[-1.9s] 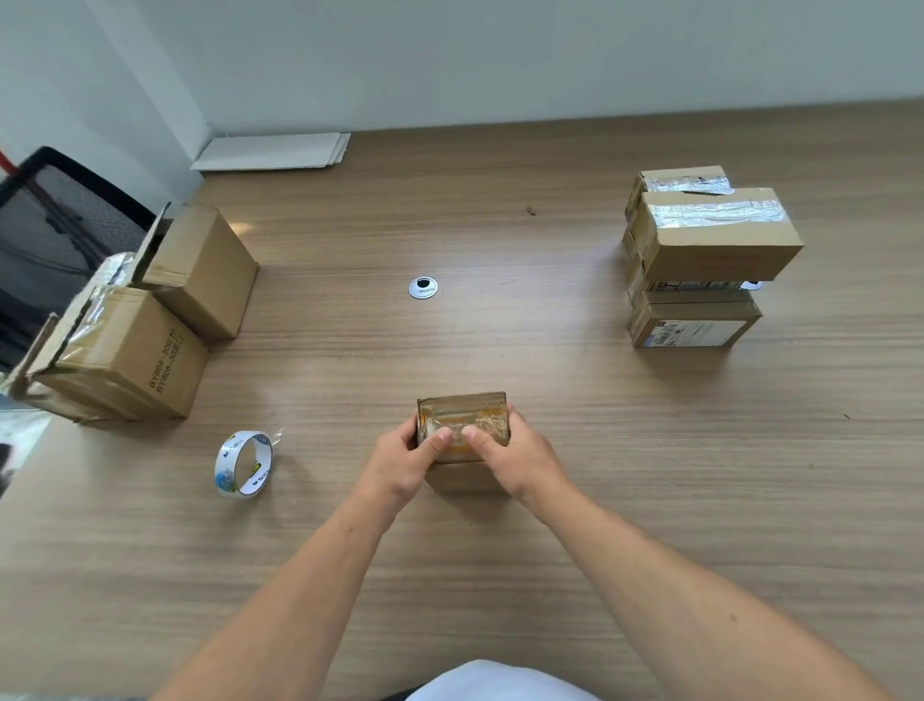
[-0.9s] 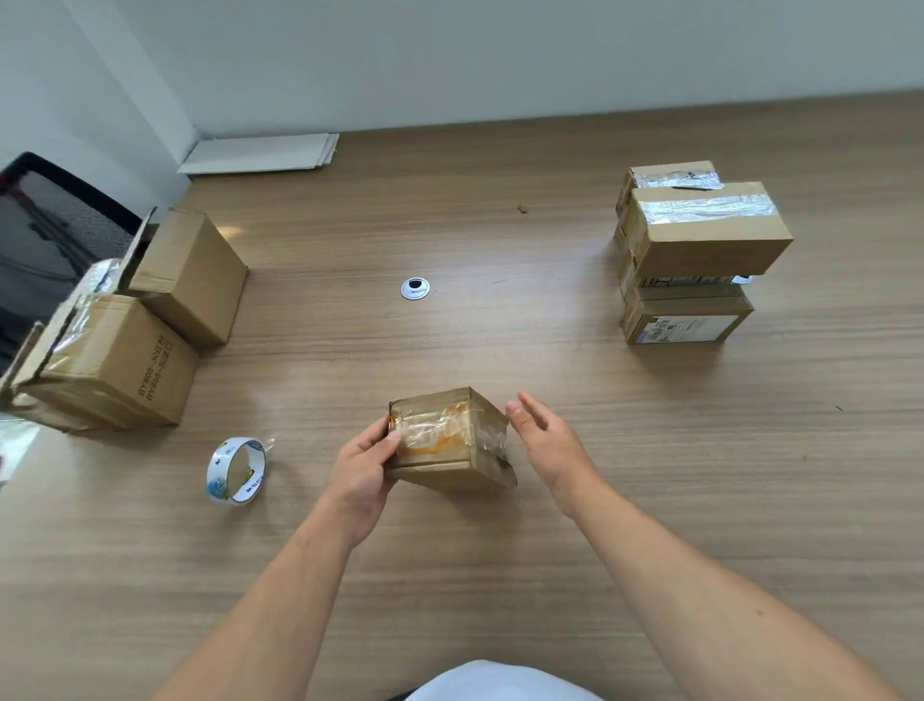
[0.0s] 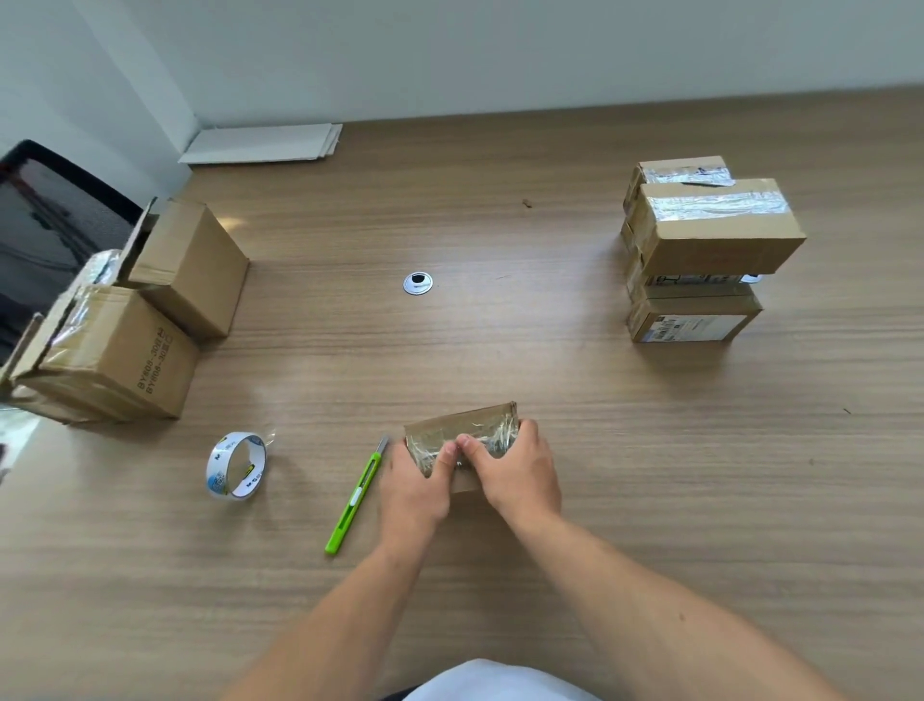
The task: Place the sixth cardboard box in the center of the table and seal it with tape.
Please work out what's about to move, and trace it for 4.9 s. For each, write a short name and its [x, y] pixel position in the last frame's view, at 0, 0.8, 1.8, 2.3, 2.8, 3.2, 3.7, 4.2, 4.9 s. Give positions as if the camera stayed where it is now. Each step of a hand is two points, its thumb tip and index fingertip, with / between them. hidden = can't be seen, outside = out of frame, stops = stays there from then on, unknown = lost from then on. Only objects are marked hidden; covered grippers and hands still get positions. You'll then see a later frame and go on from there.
left hand: [454, 438]/[432, 444] [416, 435]/[424, 470] [420, 435]/[423, 470] [413, 446]/[438, 444] [410, 412]/[428, 408] [442, 417]/[445, 421] [425, 418]/[447, 433] [437, 418]/[446, 434] [408, 419]/[433, 426]
right hand: [462, 433]/[513, 431] [502, 420]/[508, 439] [513, 423]/[526, 407] [520, 382]/[499, 404] [475, 402]/[489, 400] [467, 418]/[502, 394] [494, 410]/[504, 394] [479, 416]/[495, 407] [505, 403]/[503, 404]

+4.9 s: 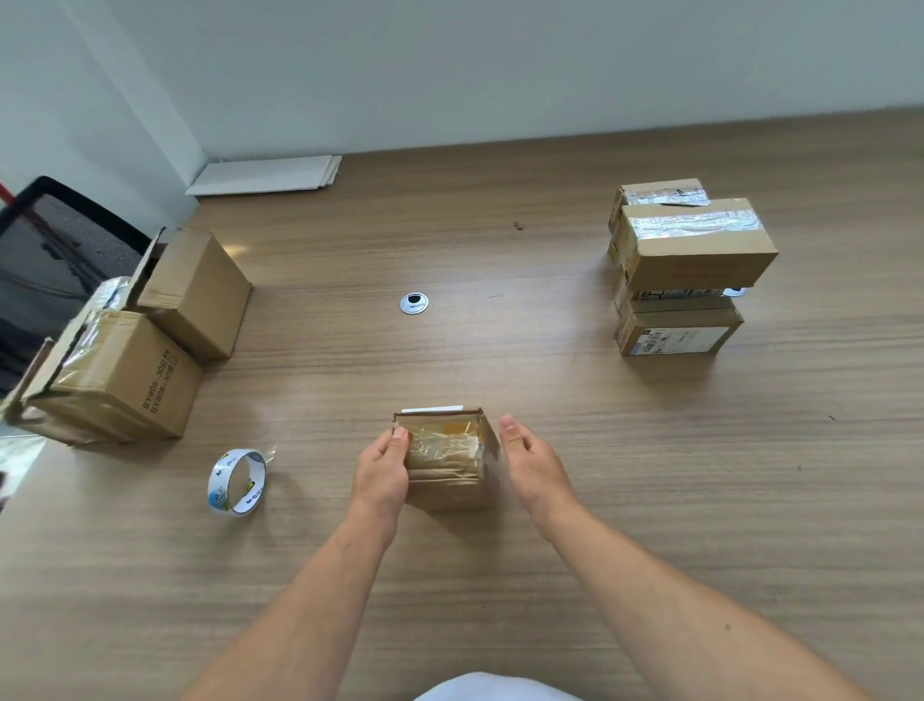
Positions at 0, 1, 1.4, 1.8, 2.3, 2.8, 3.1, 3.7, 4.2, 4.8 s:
small taped cardboard box: [445, 454] [453, 462] [452, 469] [457, 477] [454, 468] [457, 478] [457, 478] [463, 480] [464, 478] [572, 432]
left hand: [404, 432]/[428, 438] [443, 444]/[427, 462] [433, 455]/[426, 469] [417, 468]/[432, 473] [443, 454]/[433, 461] [425, 467]/[434, 478] [422, 471]/[434, 475] [417, 476]/[433, 469] [414, 473]/[440, 473] [517, 432]/[527, 414]
right hand: [497, 415]/[497, 417] [449, 452]/[511, 427] [472, 450]/[509, 428] [490, 448]/[507, 429] [455, 455]/[498, 442] [478, 450]/[494, 443] [488, 450]/[496, 444] [502, 460]/[504, 446] [513, 457]/[503, 439] [627, 428]/[616, 407]

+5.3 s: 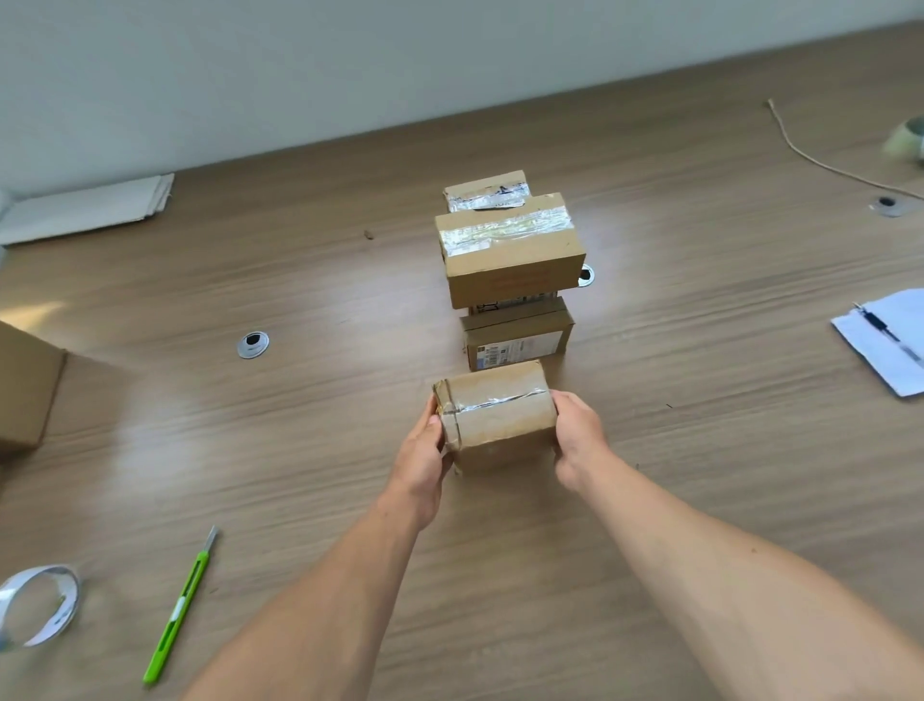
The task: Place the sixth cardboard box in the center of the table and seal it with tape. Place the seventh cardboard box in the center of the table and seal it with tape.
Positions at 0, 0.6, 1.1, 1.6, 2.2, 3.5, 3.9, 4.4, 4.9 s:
small taped cardboard box: [497, 412] [529, 369] stops
left hand: [434, 421]/[441, 393] [472, 372]/[474, 354] [457, 378]/[458, 365] [355, 492]/[360, 480] [133, 700]/[152, 699] outside outside outside outside
right hand: [545, 398]/[529, 397] [578, 358]/[559, 358] [587, 385]/[572, 391] [442, 469]/[432, 488] [214, 634]/[203, 659] outside outside outside outside

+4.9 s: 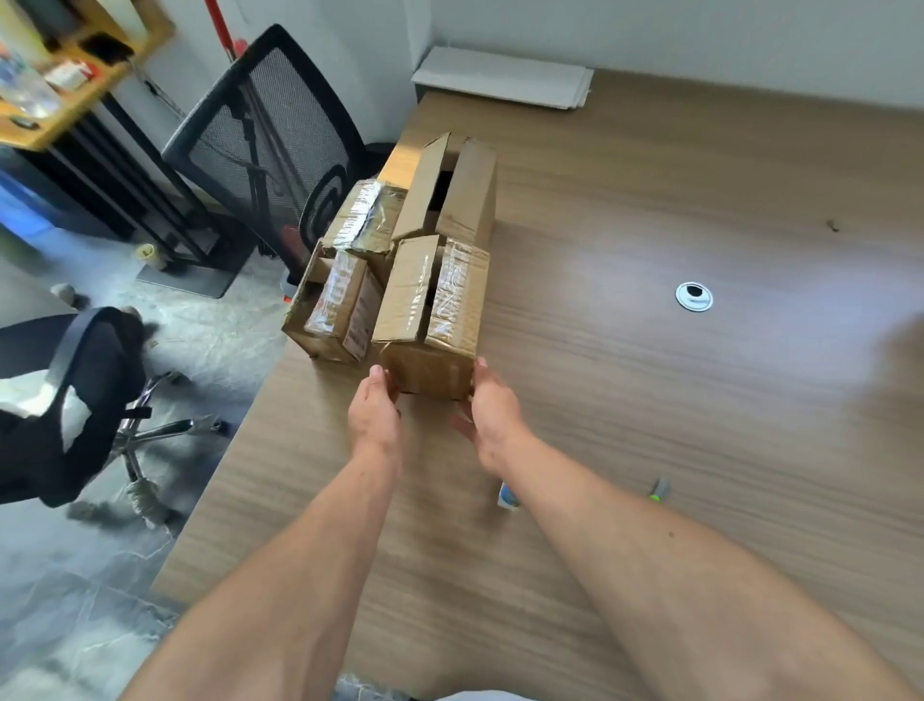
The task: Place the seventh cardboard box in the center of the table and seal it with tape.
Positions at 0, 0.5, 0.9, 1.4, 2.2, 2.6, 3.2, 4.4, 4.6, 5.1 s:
oblong cardboard box with old tape on its flaps: [432, 311] [631, 316] [787, 427] [775, 467] [821, 501] [787, 519] [711, 496] [717, 477] stops
roll of clear tape: [508, 496] [508, 496] [508, 496] [508, 496] [508, 496] [508, 496] [508, 496] [525, 467] [523, 451] [545, 401]
left hand: [377, 372]/[402, 371] [549, 360]/[570, 368] [696, 452]/[696, 455] [684, 510]/[705, 516] [755, 413]/[759, 442] [700, 448]/[721, 465] [635, 435]/[640, 451] [537, 439]/[526, 453] [528, 423]/[519, 442] [556, 361]/[553, 386]
right hand: [474, 362]/[453, 364] [661, 373]/[623, 373] [807, 487]/[770, 481] [824, 528]/[764, 505] [911, 520]/[856, 503] [873, 491]/[813, 482] [815, 461]/[764, 459] [735, 400]/[716, 389] [666, 349]/[650, 330] [573, 383]/[528, 422]

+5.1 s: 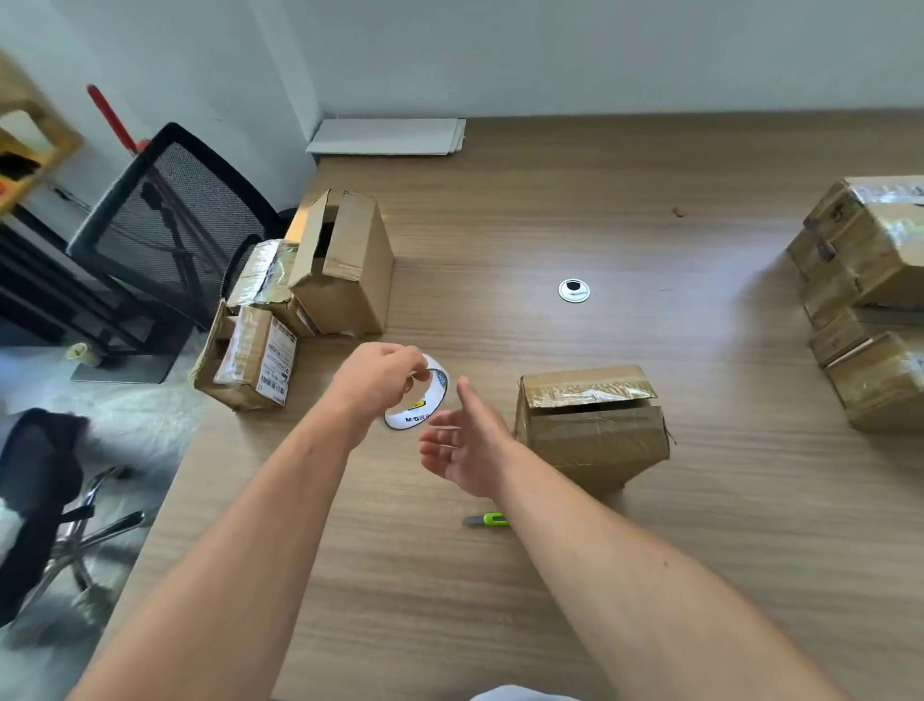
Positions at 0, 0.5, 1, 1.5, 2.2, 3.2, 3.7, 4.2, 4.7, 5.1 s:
oblong cardboard box with old tape on its flaps: [593, 426] [593, 426] [593, 426] [593, 426] [593, 426] [572, 438] [567, 429] stops
roll of clear tape: [416, 393] [448, 355] [553, 396] [561, 431] hidden [571, 406] [516, 413] [498, 422] [488, 431] [487, 436]
left hand: [424, 358]/[428, 381] [448, 319]/[447, 337] [577, 355]/[561, 381] [584, 394]/[564, 399] [599, 390]/[586, 385] [570, 364]/[542, 404] [528, 375]/[508, 409] [511, 385]/[482, 413] [501, 394]/[470, 417] [495, 405]/[470, 429]
right hand: [458, 378]/[427, 422] [497, 332]/[491, 350] [664, 347]/[652, 372] [673, 388]/[663, 412] [648, 402]/[641, 429] [625, 390]/[619, 379] stops

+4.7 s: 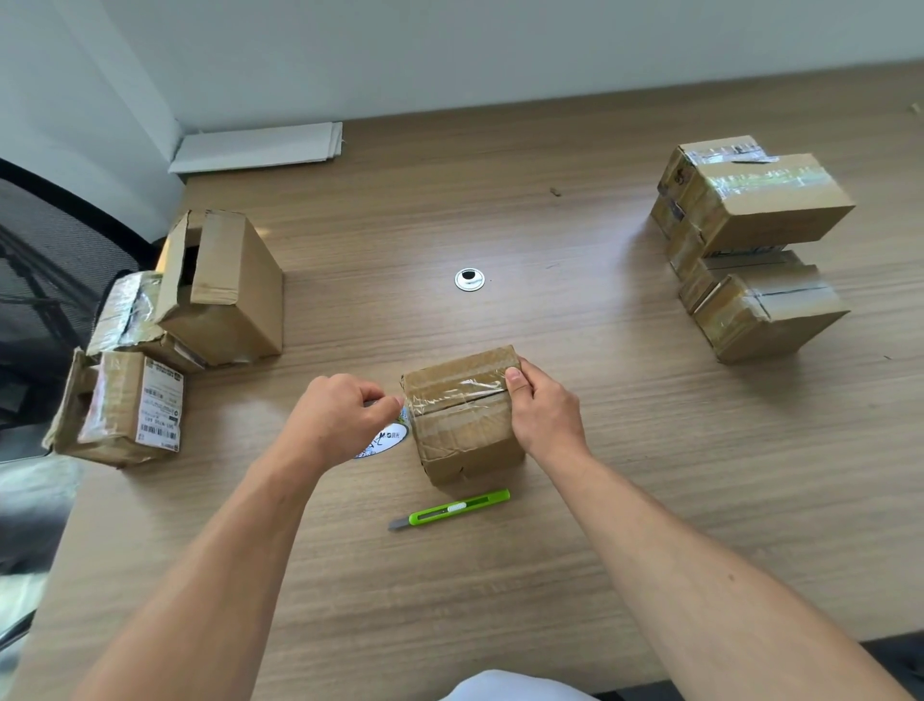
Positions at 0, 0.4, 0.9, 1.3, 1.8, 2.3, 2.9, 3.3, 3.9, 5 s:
oblong cardboard box with old tape on its flaps: [463, 415] [463, 415] [472, 413] [502, 404] [498, 413] [538, 417] [529, 424] [537, 418] [528, 422] [524, 423]
roll of clear tape: [383, 434] [384, 439] [398, 439] [440, 408] [499, 382] [567, 375] [582, 373] [579, 372] [558, 377] [548, 378]
left hand: [394, 394]/[367, 423] [391, 406]/[371, 435] [406, 405]/[383, 435] [450, 375]/[432, 399] [502, 353]/[493, 374] [585, 351]/[565, 369] [599, 339]/[576, 357] [578, 336]/[541, 387] [566, 345]/[513, 379] [537, 345]/[515, 388]
right hand: [512, 370]/[512, 358] [512, 370]/[511, 358] [523, 370]/[523, 359] [558, 366]/[541, 369] [561, 388]/[542, 397] [577, 363]/[563, 362] [568, 366]/[557, 354] [573, 369]/[556, 351] [575, 368]/[565, 352] [560, 373]/[556, 375]

